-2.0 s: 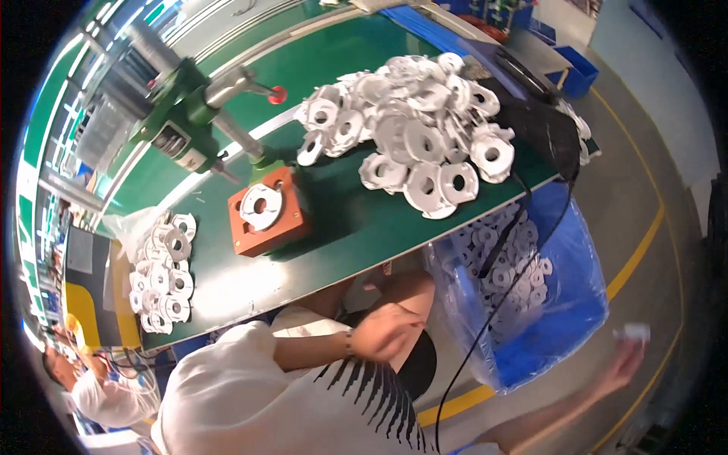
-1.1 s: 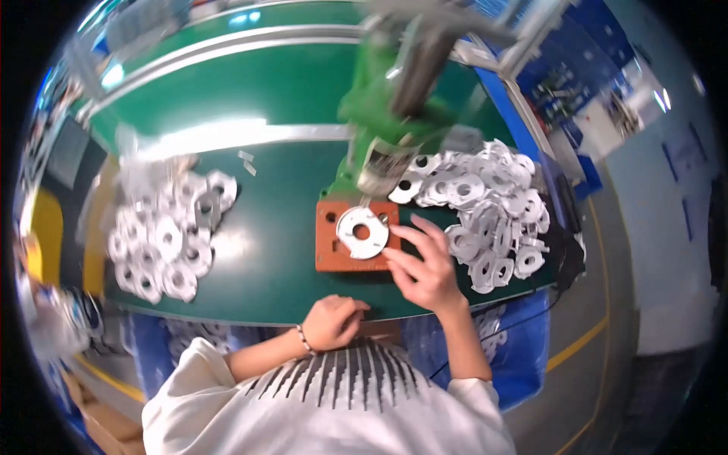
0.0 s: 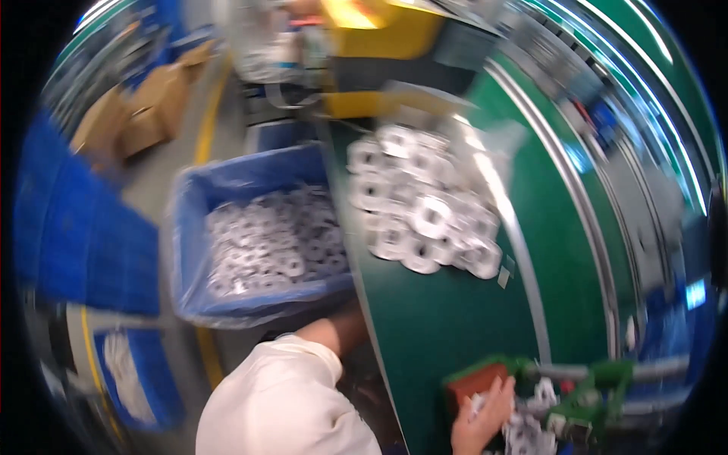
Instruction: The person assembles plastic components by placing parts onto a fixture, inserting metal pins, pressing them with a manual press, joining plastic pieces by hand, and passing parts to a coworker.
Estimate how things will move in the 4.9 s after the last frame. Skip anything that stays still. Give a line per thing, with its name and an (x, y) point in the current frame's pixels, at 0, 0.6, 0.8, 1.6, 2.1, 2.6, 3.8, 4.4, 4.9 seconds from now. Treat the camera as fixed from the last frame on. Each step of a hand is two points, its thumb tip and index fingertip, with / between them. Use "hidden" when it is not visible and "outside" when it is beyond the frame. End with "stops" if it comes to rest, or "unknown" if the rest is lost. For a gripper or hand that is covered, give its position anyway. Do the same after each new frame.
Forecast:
white plastic disc with centre hole: (479, 404) (496, 399) (490, 395) (494, 407) (499, 405) (499, 405) (499, 405) (496, 403) (492, 400)
white plastic disc with centre hole: (469, 236) (469, 236) (469, 236) (480, 226) (496, 322) (479, 329) stops
small metal pin: (506, 269) (506, 269) (506, 269) (506, 269) (506, 269) (506, 269) hidden (515, 388) (511, 389)
left hand: (391, 376)/(394, 374) (353, 371)/(352, 365) (356, 384)/(360, 382) (474, 239)/(483, 226) (499, 313)/(509, 309) (504, 254)/(508, 254) (506, 265)/(511, 261) (506, 380)/(516, 383) (514, 382)/(516, 379)
right hand: (474, 394)/(501, 378) (484, 400)/(500, 386) (478, 396)/(493, 382) (473, 425)/(506, 405) (496, 435)/(508, 421) (496, 431)/(500, 418) (493, 437)/(492, 421) (479, 414)/(493, 411) (476, 413)/(493, 408)

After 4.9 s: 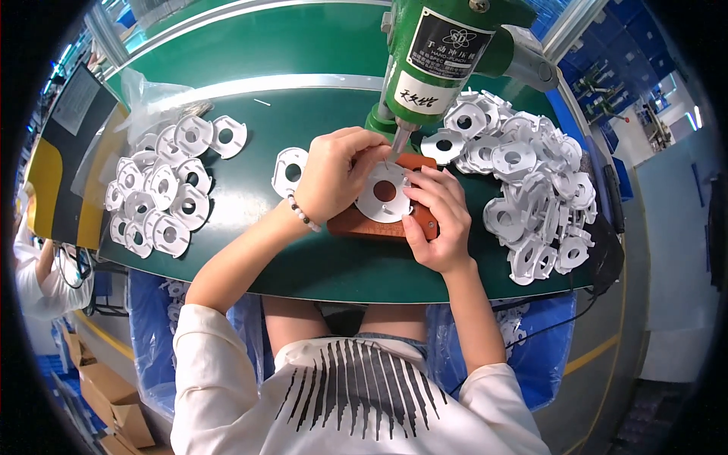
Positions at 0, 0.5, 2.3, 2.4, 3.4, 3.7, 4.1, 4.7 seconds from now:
white plastic disc with centre hole: (384, 191) (384, 190) (388, 190) (388, 190) (395, 189) (397, 187) (147, 142) (137, 158)
press lever with red knob: hidden hidden hidden hidden outside (418, 67) stops
left hand: (382, 151)/(381, 147) (385, 154)/(386, 147) (353, 150)/(369, 131) (353, 152)/(370, 133) (406, 175)/(408, 155) (397, 220)/(397, 152) (166, 143)/(136, 129) (333, 203)/(329, 148)

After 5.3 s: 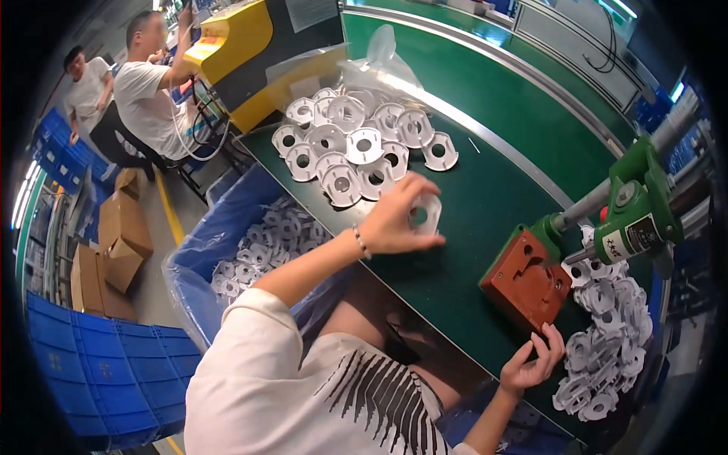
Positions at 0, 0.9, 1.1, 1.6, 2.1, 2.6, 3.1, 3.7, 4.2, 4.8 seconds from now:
white plastic disc with centre hole: (422, 215) hidden hidden (358, 111) stops
two-layer white plastic assembly with pegs: hidden (61, 217) (61, 217) (61, 217) (410, 252) (469, 258) (497, 282) (524, 287) (561, 292) (572, 300)
left hand: (439, 238)/(437, 192) (387, 100)/(379, 90) (397, 109)/(386, 94) (275, 178)/(343, 162) (377, 213)/(425, 222) (452, 222)/(477, 225) (461, 278)/(494, 232) (547, 262)/(557, 263) (534, 223)/(538, 228) (534, 248)/(541, 247)
right hand: (532, 342)/(535, 333) (540, 336)/(544, 330) (543, 338)/(549, 330) (446, 356)/(479, 323) (423, 305)/(437, 268) (476, 302)/(467, 303) (499, 325)/(475, 307) (514, 320)/(541, 308) (546, 306)/(564, 297) (539, 303)/(556, 294)

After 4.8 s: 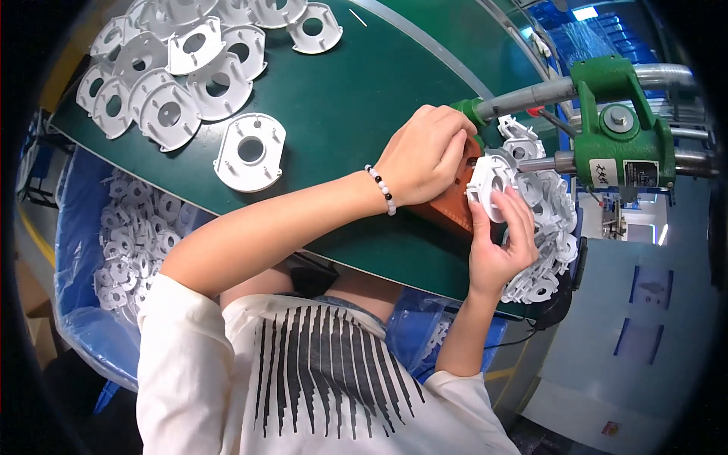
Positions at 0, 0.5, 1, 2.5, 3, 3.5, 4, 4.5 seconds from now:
two-layer white plastic assembly with pegs: (493, 185) (510, 187) (496, 185) (459, 186) (417, 192) (442, 169) (470, 197) (484, 192)
left hand: (458, 136)/(465, 134) (452, 132)/(465, 129) (458, 135)/(466, 132) (457, 162)/(475, 149) (473, 235)/(508, 146) (480, 178)/(492, 147) (470, 177)/(480, 169) (475, 161)/(482, 155)
right hand: (473, 202)/(496, 192) (509, 199)/(521, 188) (481, 201)/(502, 189) (476, 218)/(495, 199) (475, 234)/(483, 207) (468, 213)/(483, 200) (485, 226)/(502, 204) (492, 206)/(499, 201)

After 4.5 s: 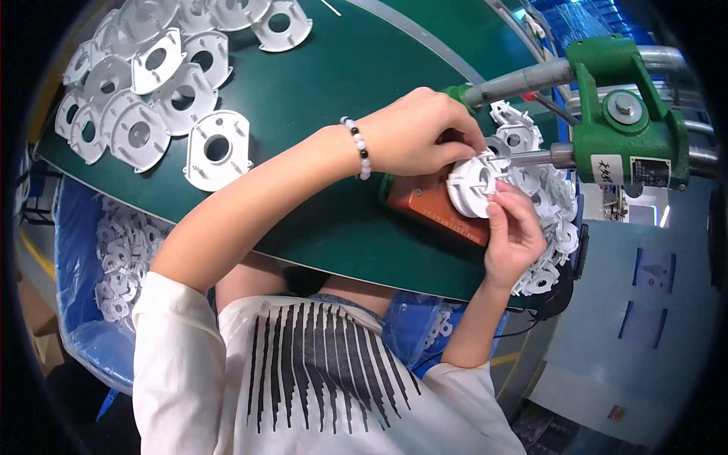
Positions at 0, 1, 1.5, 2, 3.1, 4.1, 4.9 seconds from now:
press lever with red knob: (531, 92) (531, 92) (531, 92) (531, 92) (531, 92) (555, 94) hidden
two-layer white plastic assembly with pegs: (479, 183) (475, 186) (473, 184) (472, 256) (446, 180) (471, 183) (472, 183)
left hand: (465, 156)/(473, 149) (442, 208)/(475, 146) (448, 204)/(470, 142) (467, 303)/(511, 203) (452, 157)/(442, 138) (475, 155)/(467, 143) (459, 159)/(460, 143)
right hand: (486, 203)/(493, 197) (620, 122)/(614, 108) (579, 132)/(572, 117) (444, 349)/(467, 227) (468, 261)/(485, 229) (596, 26)/(571, 5) unknown

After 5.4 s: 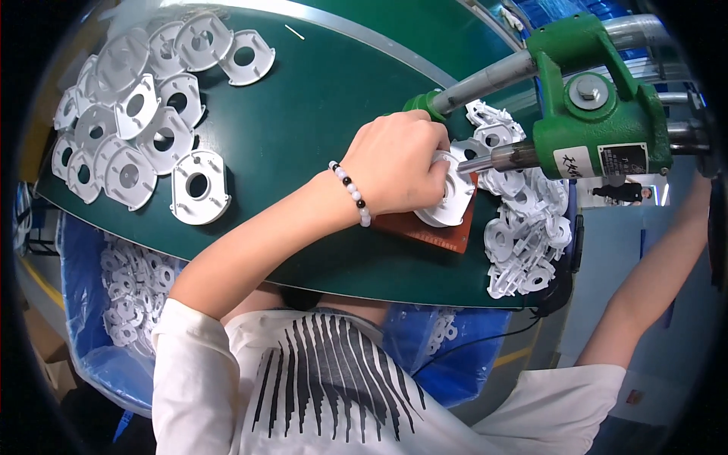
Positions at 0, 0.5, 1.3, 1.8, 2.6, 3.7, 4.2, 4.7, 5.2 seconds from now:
two-layer white plastic assembly with pegs: (445, 189) (409, 160) (410, 176) (469, 278) (421, 279) (367, 227) (291, 227) (266, 235) (258, 242)
left hand: (433, 160)/(430, 149) (429, 138)/(418, 126) (386, 156)/(401, 120) (449, 303)/(465, 266) (372, 269)/(382, 291) (349, 235)/(339, 181) (254, 261)/(235, 189) (216, 273)/(213, 210) (215, 277)/(209, 218)

